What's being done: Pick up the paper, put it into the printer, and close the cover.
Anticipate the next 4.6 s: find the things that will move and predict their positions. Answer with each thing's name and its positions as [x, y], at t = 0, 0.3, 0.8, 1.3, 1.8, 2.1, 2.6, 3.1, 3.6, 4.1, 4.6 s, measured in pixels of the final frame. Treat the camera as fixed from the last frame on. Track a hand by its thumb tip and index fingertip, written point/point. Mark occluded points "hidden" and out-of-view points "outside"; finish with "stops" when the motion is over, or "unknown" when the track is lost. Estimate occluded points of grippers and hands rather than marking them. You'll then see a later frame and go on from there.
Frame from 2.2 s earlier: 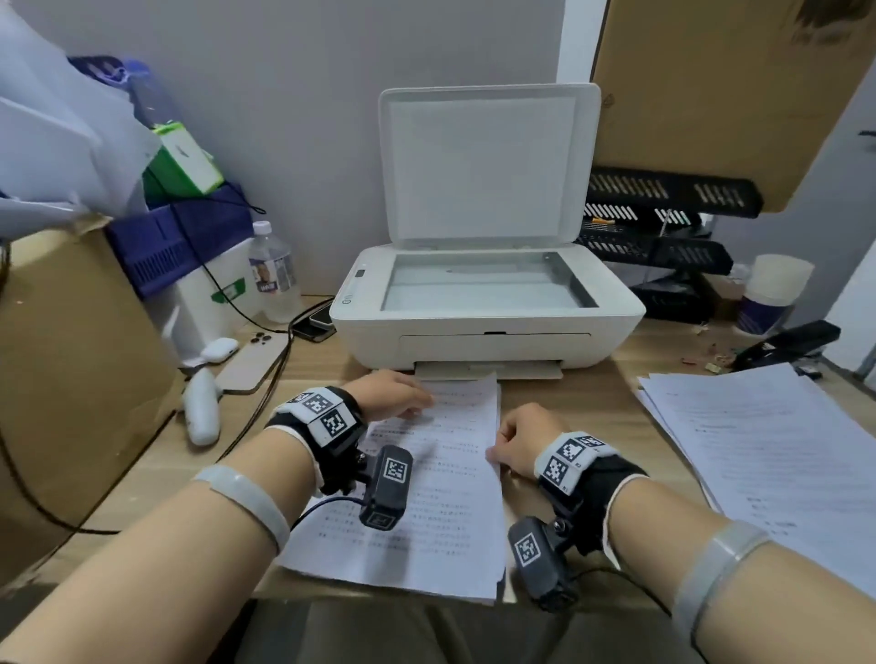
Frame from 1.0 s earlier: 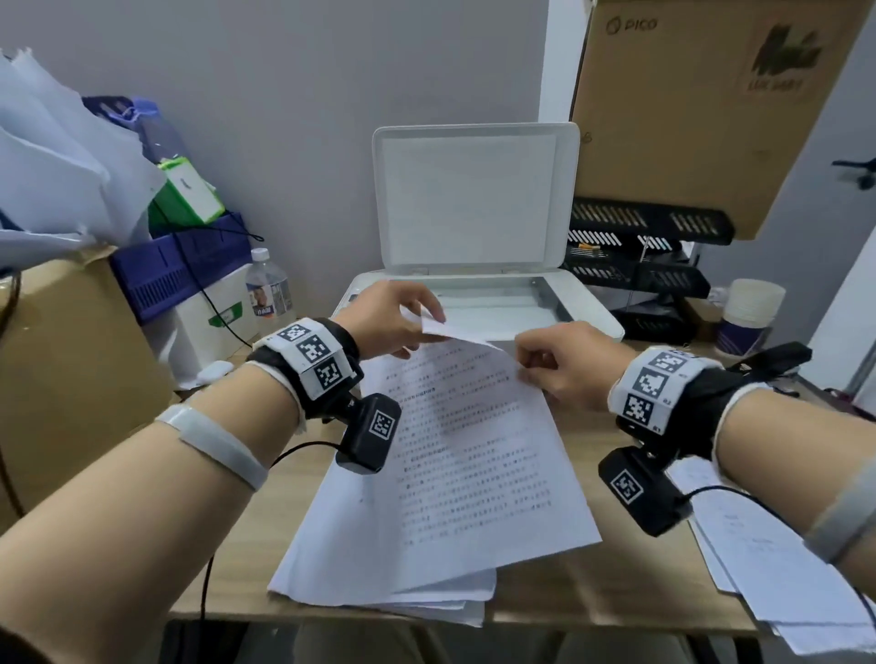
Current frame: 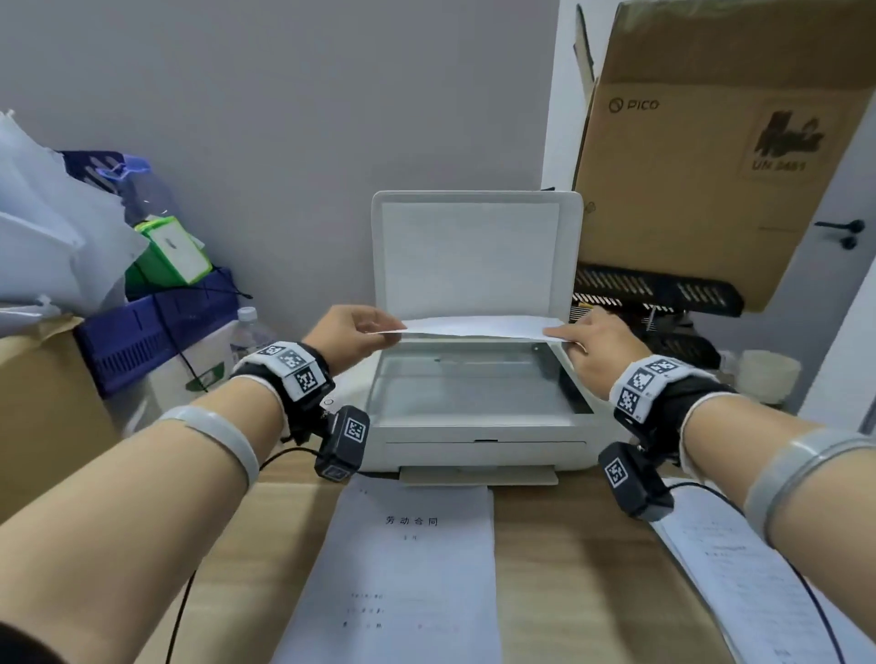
white printer cover: [476, 257] [476, 257] [476, 257] [476, 257] [471, 258] [470, 270] [482, 358] [488, 375] stops
sheet with typed paragraphs: [479, 327] [471, 373] [468, 378] stops
left hand: [402, 334]/[404, 331] [411, 397]/[408, 382] [403, 388]/[405, 387] [396, 329]/[401, 327] [405, 251]/[372, 231] [393, 252]/[387, 253] [341, 381]/[348, 362] [319, 401]/[343, 379] [320, 417]/[344, 381] stops
right hand: [569, 341]/[545, 333] [547, 393]/[534, 392] [540, 397]/[535, 381] [523, 364]/[523, 352] [477, 285]/[480, 265] [467, 280]/[471, 227] [450, 396]/[452, 375] [444, 401]/[443, 381] stops

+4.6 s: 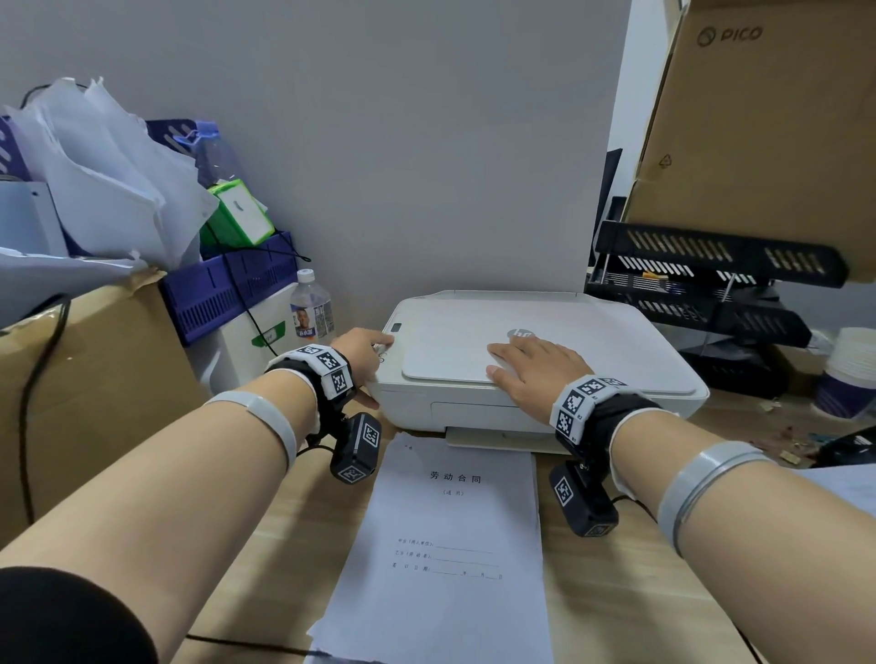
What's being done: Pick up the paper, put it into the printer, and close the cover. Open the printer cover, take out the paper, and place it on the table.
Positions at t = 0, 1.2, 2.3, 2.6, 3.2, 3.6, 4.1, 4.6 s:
white printer cover: [538, 340] [538, 340] [538, 340] [538, 340] [539, 336] [533, 318] [527, 234] [531, 223]
left hand: [370, 374]/[395, 342] [384, 368]/[401, 348] [381, 365]/[400, 345] [385, 365]/[400, 344] [377, 360]/[398, 342] [399, 343]/[413, 308] [435, 212]/[429, 226] [447, 235]/[445, 227]
right hand: [493, 366]/[493, 344] [494, 367]/[493, 345] [493, 366]/[493, 345] [491, 368]/[492, 345] [482, 375]/[491, 351] [487, 337]/[504, 337] [523, 239]/[528, 226] [554, 325]/[560, 317]

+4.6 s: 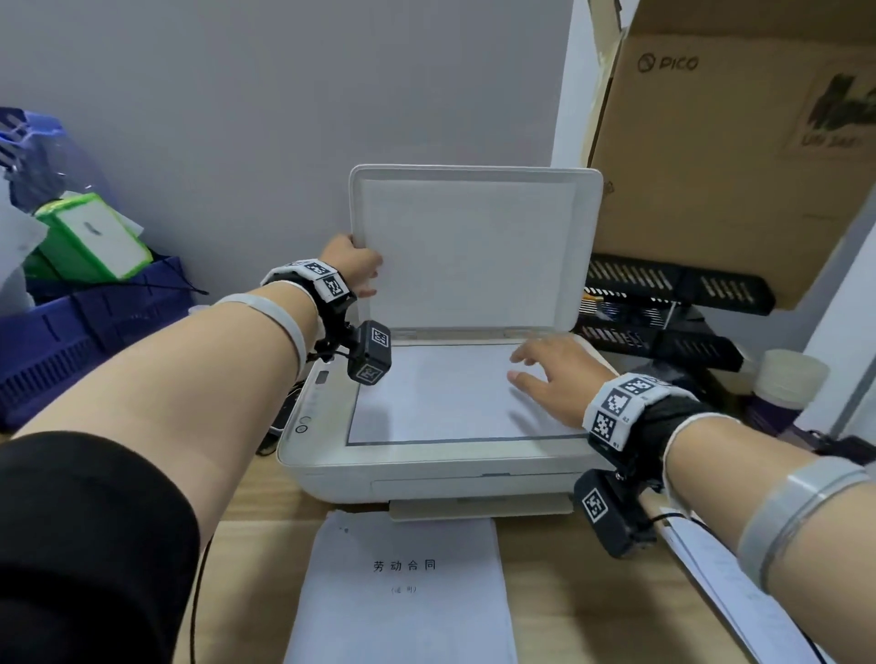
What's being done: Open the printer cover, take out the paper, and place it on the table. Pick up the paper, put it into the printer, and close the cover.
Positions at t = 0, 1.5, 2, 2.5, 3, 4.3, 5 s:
white printer cover: [474, 249] [486, 267] stops
sheet with typed paragraphs: [463, 393] [722, 410] outside outside outside stops
contract title page: [404, 596] [404, 596] [404, 596] [404, 596] [404, 596] [416, 639] [474, 280]
left hand: [379, 265]/[376, 255] [604, 316]/[608, 306] [775, 502]/[775, 472] [736, 546]/[721, 508] [425, 564]/[425, 553] [357, 592]/[322, 513] [354, 231]/[357, 240]
right hand: [509, 371]/[513, 359] [830, 443]/[823, 429] outside outside [477, 639]/[527, 657] [510, 609]/[491, 615] [637, 234]/[644, 250]

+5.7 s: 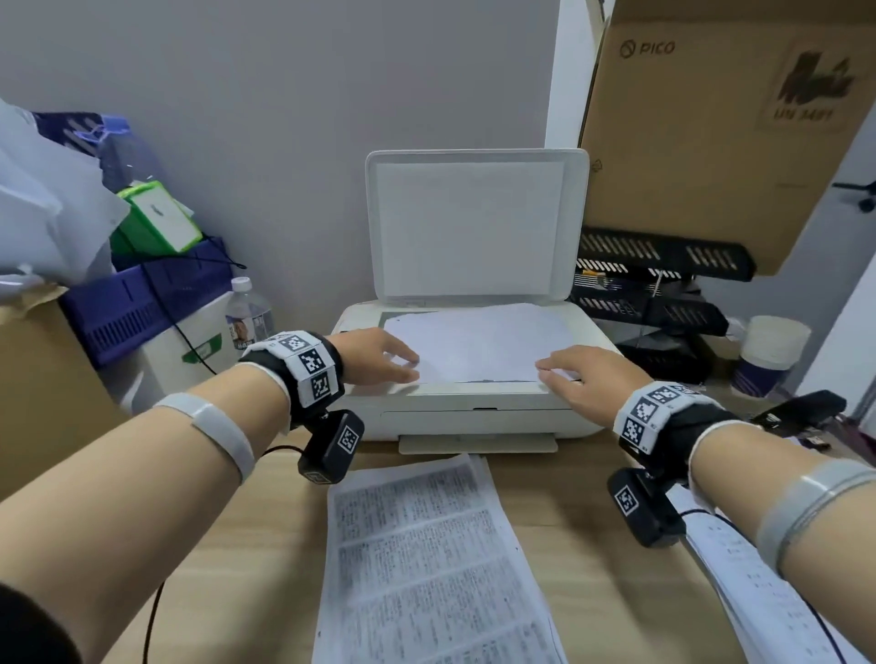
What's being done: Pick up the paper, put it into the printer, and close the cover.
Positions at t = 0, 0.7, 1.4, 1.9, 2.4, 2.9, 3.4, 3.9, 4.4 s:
white printer cover: [475, 226] [475, 226] [472, 223] [477, 261] [487, 335] stops
contract title page: [476, 344] [473, 345] [444, 335] stops
left hand: [418, 375]/[417, 362] [409, 363]/[381, 381] [397, 226]/[366, 207] [375, 277]/[370, 278] [323, 370]/[342, 345] [323, 378]/[344, 355] [323, 388]/[340, 356] [318, 390]/[347, 356] [316, 380]/[334, 355]
right hand: [544, 372]/[537, 368] [545, 376]/[531, 360] [496, 272]/[490, 244] [440, 256]/[443, 206] [433, 367]/[431, 363] [429, 379]/[427, 354] stops

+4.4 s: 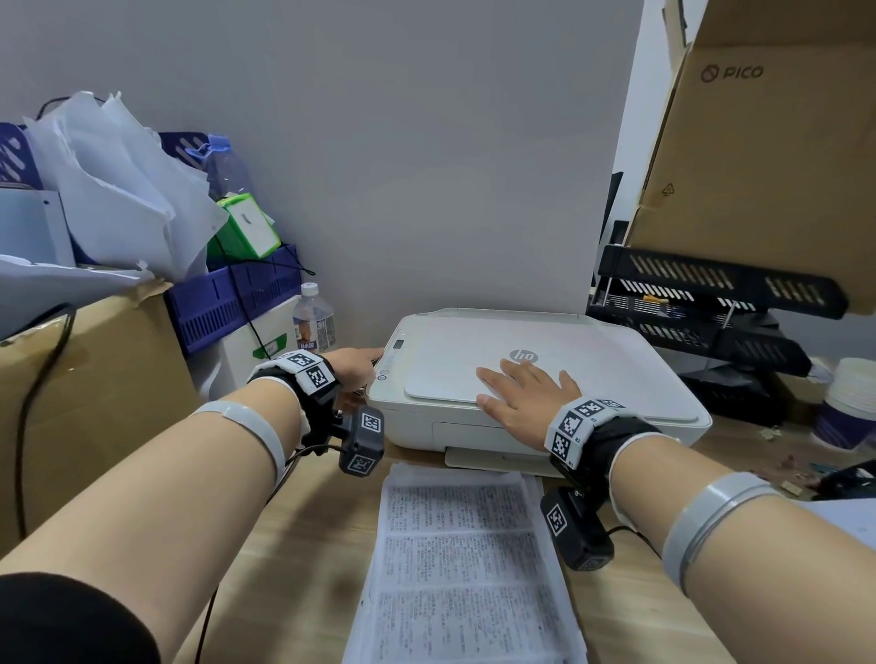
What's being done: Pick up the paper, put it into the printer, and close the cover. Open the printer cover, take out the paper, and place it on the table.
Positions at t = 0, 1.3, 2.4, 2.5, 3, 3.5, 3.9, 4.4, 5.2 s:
white printer cover: [545, 359] [545, 359] [545, 359] [543, 356] [549, 309] [539, 250] [529, 241] [539, 245] [539, 245]
contract title page: [503, 351] [503, 351] [503, 351] [503, 351] [503, 351] [503, 351] [506, 357] [503, 368] outside
left hand: [372, 384]/[389, 361] [370, 380]/[387, 359] [371, 385]/[395, 364] [371, 388]/[398, 368] [413, 340]/[413, 306] [439, 240]/[434, 255] [444, 259]/[446, 252] [465, 287]/[473, 285] [741, 407]/[745, 405]
right hand: [482, 395]/[481, 368] [479, 396]/[482, 367] [478, 392]/[481, 369] [477, 393]/[480, 375] [488, 299]/[507, 308] [526, 313]/[521, 308] [548, 368]/[555, 354] [563, 442]/[562, 388] outside

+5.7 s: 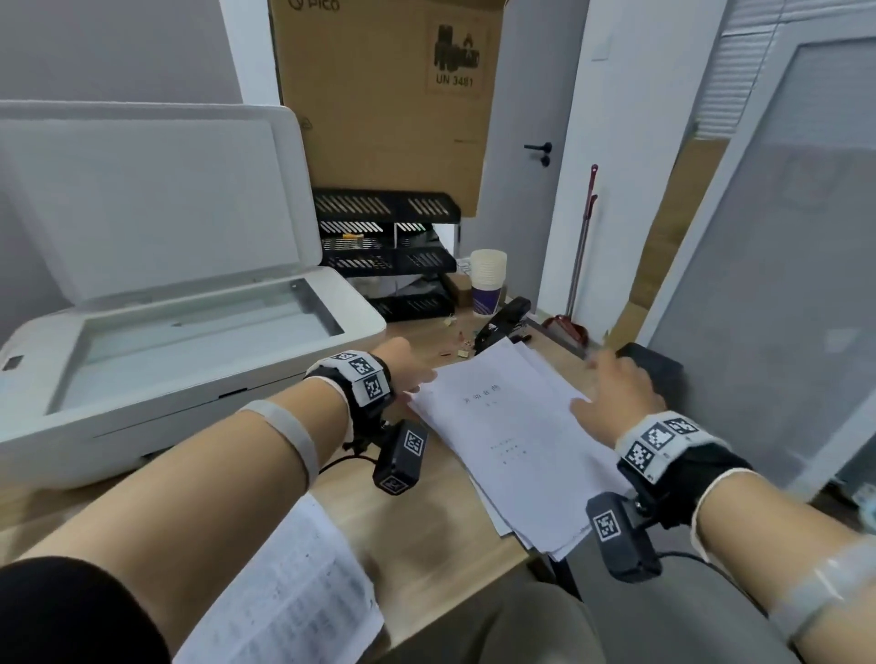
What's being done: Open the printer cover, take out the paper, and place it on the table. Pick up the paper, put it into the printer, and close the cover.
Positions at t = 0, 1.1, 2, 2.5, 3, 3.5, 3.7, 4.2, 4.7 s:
white printer cover: [162, 203] [162, 203] [162, 203] [162, 203] [162, 203] [161, 188] [162, 186] [148, 222] [195, 314]
sheet with dense text blocks: [287, 596] [235, 618] [178, 275] [148, 285] [169, 321] [139, 314] stops
left hand: [431, 372]/[423, 378] [172, 496]/[161, 446] [32, 236]/[47, 247] [71, 329]/[88, 324] [25, 374]/[98, 367] [53, 199]/outside [47, 166]/outside [14, 237]/[6, 231] outside/[4, 362]
right hand: [573, 403]/[584, 372] [277, 506]/[278, 512] [286, 181]/[272, 189] [275, 277]/[258, 282] [282, 335]/[271, 332] [215, 264]/[211, 261] [189, 236]/[175, 213] [133, 225]/[110, 187] [167, 371]/[165, 341]

